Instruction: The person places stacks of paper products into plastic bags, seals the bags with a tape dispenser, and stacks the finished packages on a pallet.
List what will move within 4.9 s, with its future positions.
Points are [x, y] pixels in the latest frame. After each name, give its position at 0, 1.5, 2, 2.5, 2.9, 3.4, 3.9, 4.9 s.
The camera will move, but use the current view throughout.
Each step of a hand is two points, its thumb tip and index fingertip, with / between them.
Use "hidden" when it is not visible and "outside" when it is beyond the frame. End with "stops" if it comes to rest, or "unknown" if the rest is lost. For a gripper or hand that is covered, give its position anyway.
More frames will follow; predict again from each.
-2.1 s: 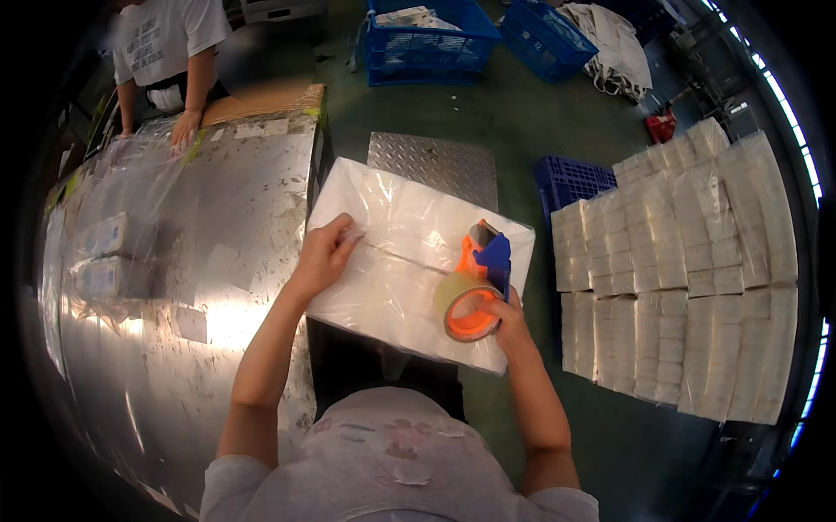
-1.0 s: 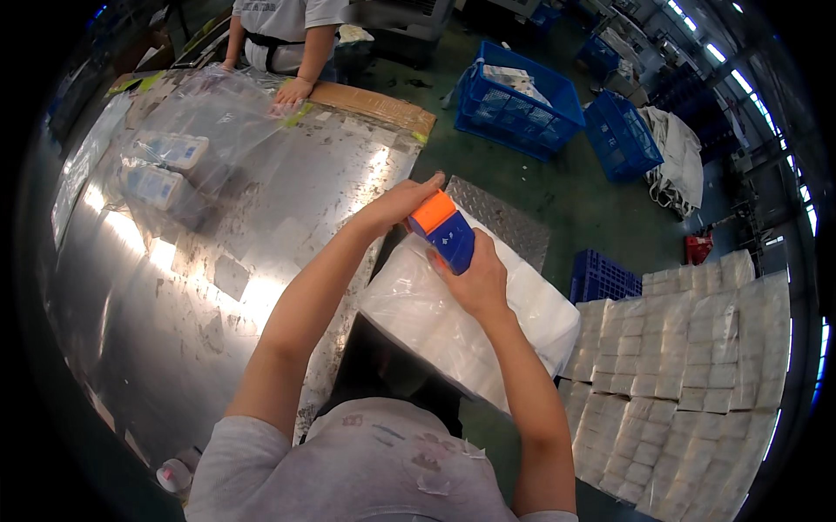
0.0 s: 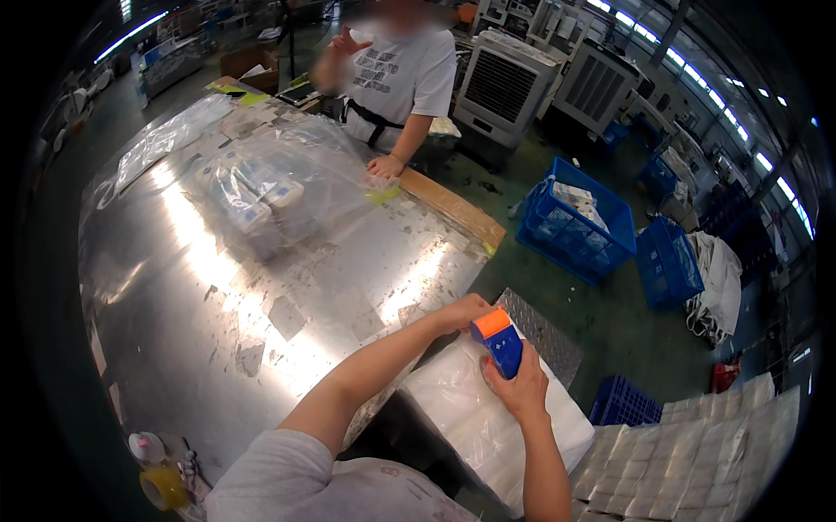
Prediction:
orange and blue tape dispenser: [498, 342] [512, 373] [515, 384] [515, 385] [511, 381] [516, 383] [515, 382] [607, 495]
left hand: [505, 305]/[485, 325] [476, 293]/[459, 303] [480, 326]/[467, 338] [465, 343]/[455, 350] [457, 317]/[450, 268] [484, 352]/[489, 316] [492, 487]/[499, 480] [514, 492]/[535, 466]
right hand: [489, 364]/[521, 343] [507, 400]/[532, 362] [514, 407]/[533, 372] [513, 409]/[534, 374] [530, 357]/[549, 306] [520, 390]/[540, 352] [514, 399]/[529, 367] [597, 515]/[610, 488]

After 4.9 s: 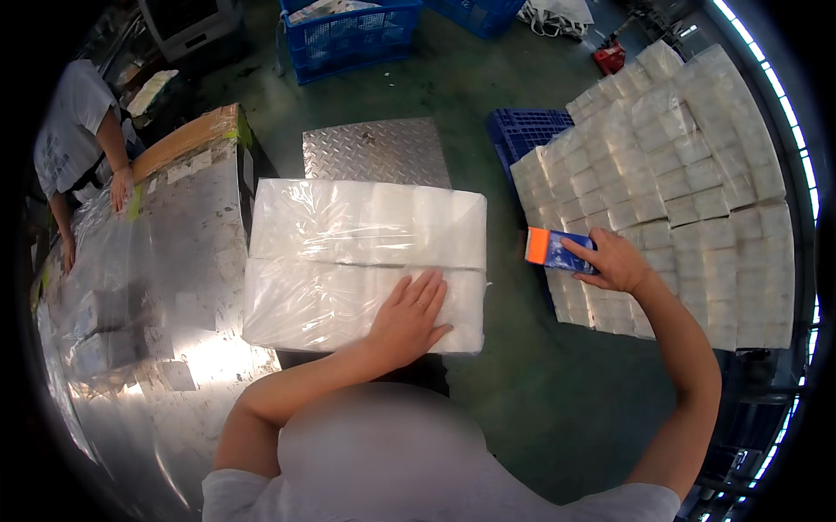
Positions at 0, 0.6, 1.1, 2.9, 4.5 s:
orange and blue tape dispenser: [559, 252] [547, 262] [287, 289] [206, 343] [326, 368]
left hand: [448, 328]/[441, 285] [497, 295]/[489, 266] [161, 191]/[219, 141] [51, 331]/[60, 259] [291, 336]/[298, 348]
right hand: [570, 280]/[555, 244] [544, 277]/[549, 255] [353, 301]/[297, 188] [236, 334]/[186, 250] [368, 397]/[325, 349]

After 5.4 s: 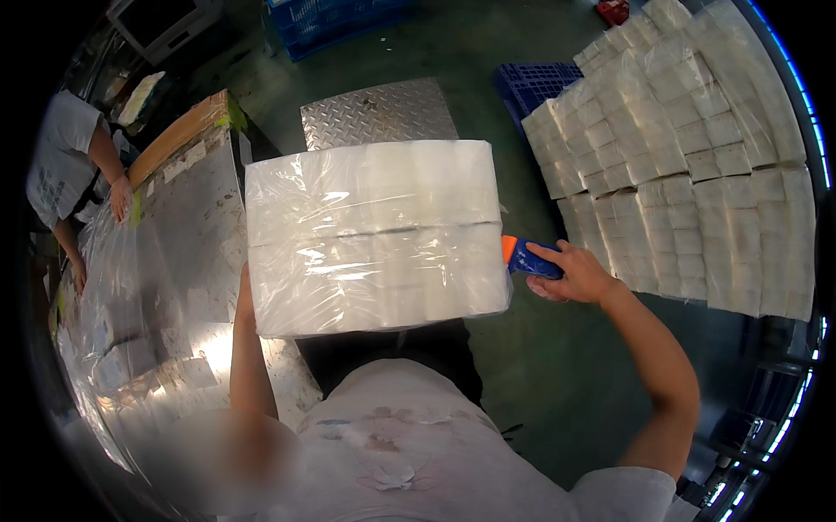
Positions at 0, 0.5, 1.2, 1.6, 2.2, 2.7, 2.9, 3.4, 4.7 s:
orange and blue tape dispenser: [532, 260] [530, 176] [544, 198] [399, 259] [186, 400] [260, 471] [298, 517] outside outside
left hand: [268, 259]/[280, 252] [271, 271]/[281, 262] [228, 289]/[234, 284] [400, 376]/[398, 340] [275, 353]/[258, 337] [300, 408]/[293, 417] [316, 446]/[315, 454] [338, 475]/[341, 482] [315, 324]/[307, 313]
right hand: [542, 284]/[534, 247] [525, 181]/[558, 165] [556, 219]/[567, 195] [418, 293]/[441, 237] [416, 309]/[419, 260] [452, 252]/[460, 205] [452, 254]/[462, 202] [460, 251]/[468, 200] [492, 243]/[503, 204]

